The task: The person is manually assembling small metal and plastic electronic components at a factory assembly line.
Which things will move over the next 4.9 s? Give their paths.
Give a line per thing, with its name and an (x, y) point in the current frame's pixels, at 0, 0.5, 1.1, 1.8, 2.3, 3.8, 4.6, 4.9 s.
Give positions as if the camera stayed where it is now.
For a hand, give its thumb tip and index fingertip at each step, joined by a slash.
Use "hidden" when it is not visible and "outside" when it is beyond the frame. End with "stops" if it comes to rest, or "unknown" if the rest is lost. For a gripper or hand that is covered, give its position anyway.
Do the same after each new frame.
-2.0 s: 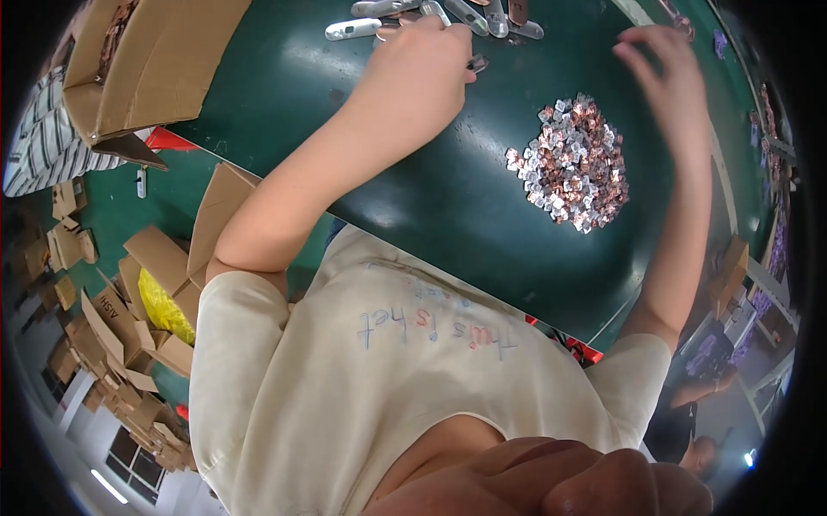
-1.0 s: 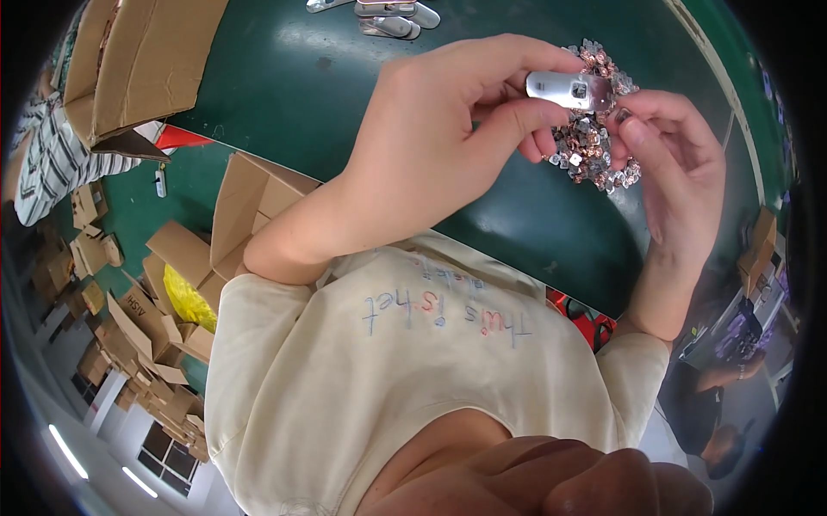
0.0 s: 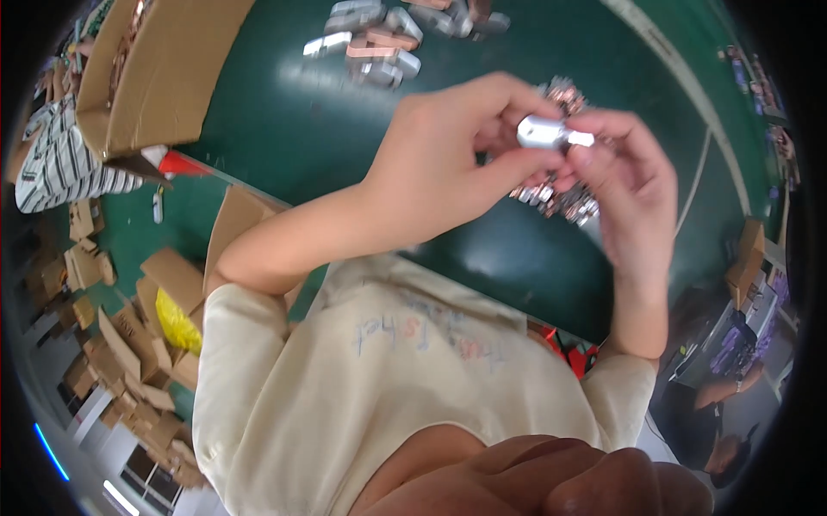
silver oval cover plate: (556, 134) (536, 60) (537, 74) (569, 98) hidden hidden hidden hidden
silver oval cover plate: hidden hidden hidden hidden hidden (458, 94) (479, 86) (498, 97)
purple plastic housing: hidden hidden outside (639, 107) (598, 167) hidden hidden hidden
left hand: (537, 157)/(549, 114) (532, 75)/(531, 56) (529, 88)/(527, 63) (557, 117)/(574, 89) (561, 183)/(579, 142) (427, 71)/(452, 58) (467, 83)/(466, 64) (487, 103)/(479, 86)
right hand: (581, 153)/(572, 121) (636, 33)/(651, 22) outside (630, 154)/(652, 110) (609, 191)/(628, 145) (576, 70)/(576, 60) (548, 95)/(543, 86) (548, 117)/(547, 90)

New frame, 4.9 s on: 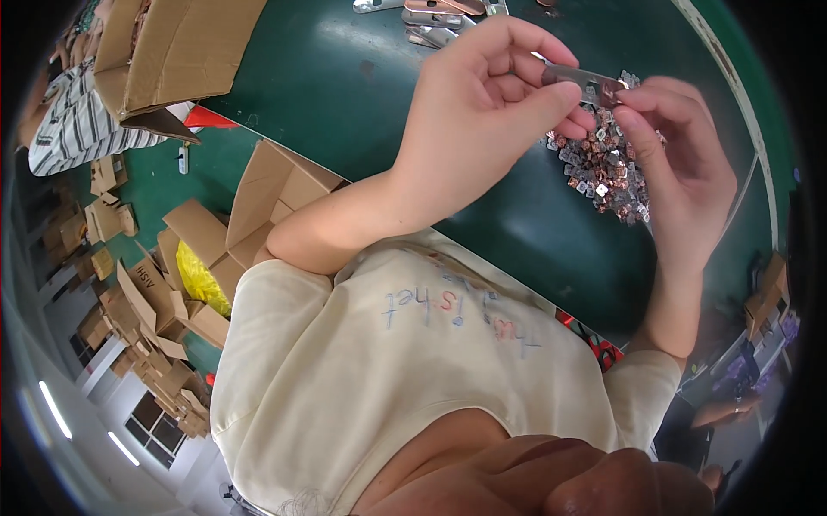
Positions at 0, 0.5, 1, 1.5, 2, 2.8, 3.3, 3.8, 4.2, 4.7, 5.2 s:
silver oval cover plate: (585, 85) (613, 104) (607, 59) (564, 24) (557, 20) (573, 42) (595, 82) (595, 74) (595, 75) (567, 46) (579, 48)
small square metallic button: (618, 101) (621, 111) (633, 87) hidden hidden hidden hidden hidden hidden hidden hidden
small square metallic button: hidden hidden hidden (553, 96) (555, 99) (615, 81) (608, 87) (610, 83) (612, 82) hidden hidden
left hand: (574, 90)/(567, 69) (597, 123)/(607, 84) (592, 71)/(594, 42) (556, 30)/outside (553, 30)/(546, 3) (567, 51)/(572, 23) (593, 99)/(596, 69) (593, 93)/(595, 56) (588, 88)/(590, 51) (580, 68)/(580, 29) (566, 58)/(566, 34)
right hand: (629, 117)/(631, 88) (633, 122)/(629, 95) (651, 91)/(647, 67) (570, 102)/(574, 91) (568, 110)/(570, 97) (630, 85)/(619, 68) (621, 100)/(620, 75) (631, 99)/(628, 75) (625, 95)/(628, 76) (572, 176)/(562, 155) (667, 78)/(682, 82)

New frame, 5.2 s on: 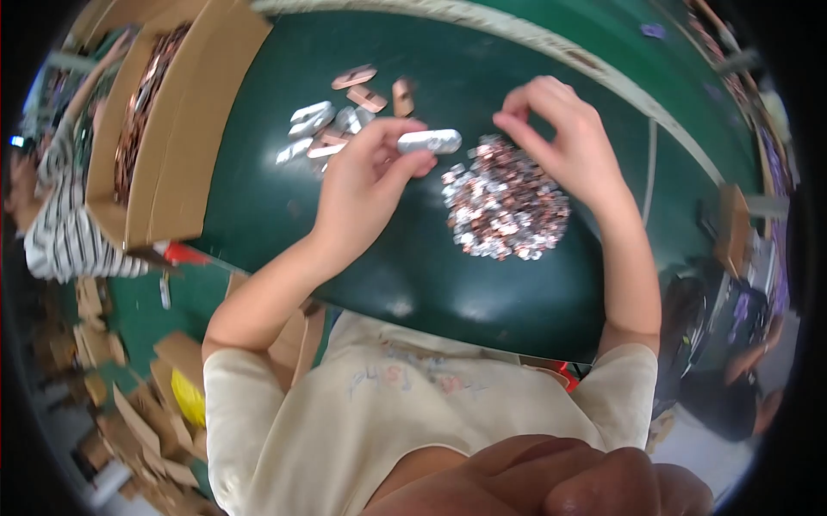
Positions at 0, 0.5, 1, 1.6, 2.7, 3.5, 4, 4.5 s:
silver oval cover plate: (429, 141) (463, 113) (469, 124) (480, 125) (462, 178) hidden hidden hidden
silver oval cover plate: (420, 164) (420, 164) (420, 164) (420, 164) (420, 164) (420, 164) (417, 149) (413, 134)
purple plastic housing: (653, 31) (653, 31) (633, 19) (594, 20) (461, 170) (476, 191) (508, 127) hidden
left hand: (423, 153)/(420, 132) (457, 123)/(456, 104) (460, 135)/(460, 114) (473, 139)/(474, 120) (467, 201)/(480, 162) (477, 207)/(477, 188) (463, 160)/(448, 146) (405, 136)/(406, 126)
right hand: (508, 123)/(523, 117) (589, 58)/(598, 73) (638, 36)/(633, 16) (590, 33)/(595, 15) (526, 209)/(529, 165) (513, 224)/(517, 190) (534, 128)/(539, 112) (513, 80)/(518, 66)

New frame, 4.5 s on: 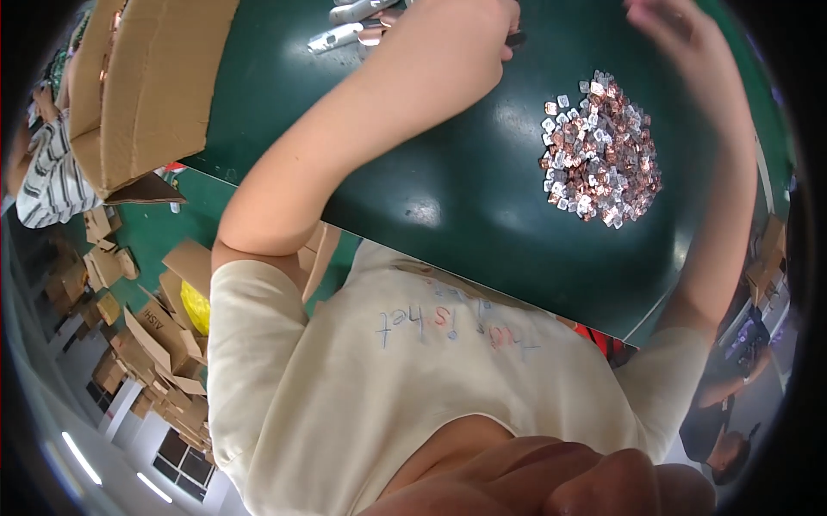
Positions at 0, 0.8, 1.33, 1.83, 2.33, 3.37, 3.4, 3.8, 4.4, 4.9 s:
silver oval cover plate: (514, 40) (602, 76) (602, 85) (563, 53) (554, 46) (552, 30) (550, 30) (565, 47) (550, 40) (516, 27)
left hand: (501, 40)/(503, 27) (594, 74)/(598, 56) (591, 102)/(596, 64) (556, 69)/(555, 41) (547, 59)/(546, 33) (544, 40)/(543, 18) (544, 40)/(543, 19) (557, 57)/(557, 34) (547, 50)/(545, 28) (515, 40)/(515, 17)
right hand: (635, 18)/(640, 6) (634, 111)/(638, 84) (620, 102)/(607, 68) (680, 52)/(678, 37) (650, 35)/(655, 44) (656, 27)/(644, 44) (657, 27)/(644, 44) (662, 34)/(651, 52) (686, 42)/(666, 51) (671, 29)/(648, 43)

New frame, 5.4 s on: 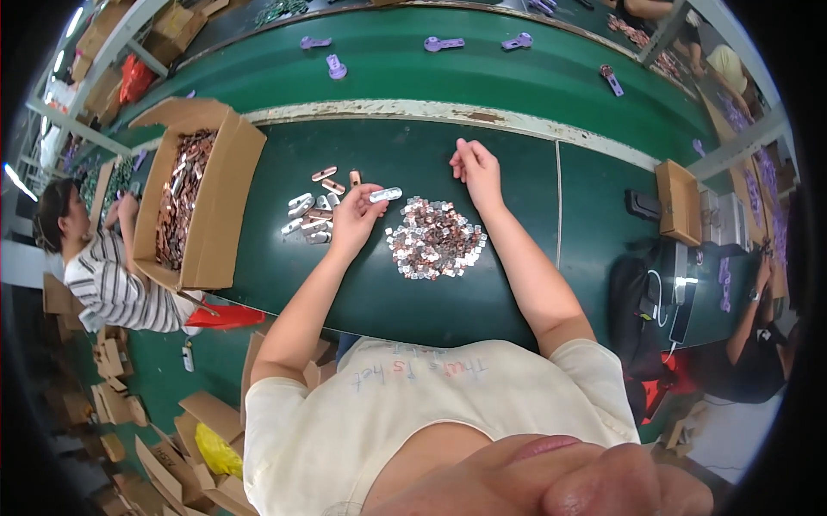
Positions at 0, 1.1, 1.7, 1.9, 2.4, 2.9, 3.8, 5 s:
silver oval cover plate: (385, 195) (400, 201) (373, 199) (376, 223) hidden hidden hidden hidden
copper and silver oval cover plate: (355, 179) (355, 179) (355, 179) (355, 179) (355, 179) (355, 179) (361, 187) (351, 220)
purple plastic housing: (517, 43) (466, 65) (323, 193) (289, 218) (305, 245) (313, 233) hidden hidden
left hand: (384, 202)/(380, 190) (400, 209)/(395, 195) (368, 218)/(369, 190) (373, 239)/(380, 209) (376, 262)/(380, 231) (383, 244)/(376, 232) (364, 189)/(362, 180) (351, 226)/(356, 213)
right hand: (460, 142)/(456, 162) (487, 76)/(485, 63) (427, 212)/(423, 177) (422, 239)/(417, 206) (420, 257)/(411, 225) (408, 257)/(414, 237) (406, 200)/(403, 192) (389, 226)/(374, 214)

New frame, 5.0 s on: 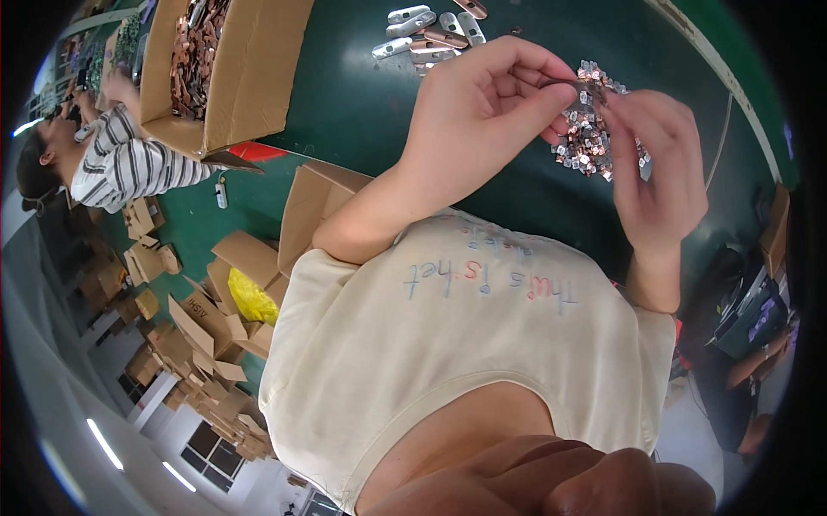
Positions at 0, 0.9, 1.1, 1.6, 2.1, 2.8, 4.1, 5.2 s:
copper and silver oval cover plate: (575, 86) (585, 91) (583, 59) (543, 55) (548, 41) (542, 36) (542, 39) (604, 87)
left hand: (566, 92)/(569, 72) (571, 109)/(572, 65) (571, 76)/(572, 44) (541, 67)/(537, 45) (549, 52)/(543, 33) (542, 46)/(534, 27) (541, 50)/(535, 30) (591, 107)/(600, 72)
right hand: (614, 116)/(619, 100) (607, 123)/(621, 118) (653, 78)/(670, 75) (651, 82)/(657, 81) (651, 73)/(657, 71) (650, 72)/(655, 73) (708, 42)/(722, 40) (721, 152)/(716, 105)

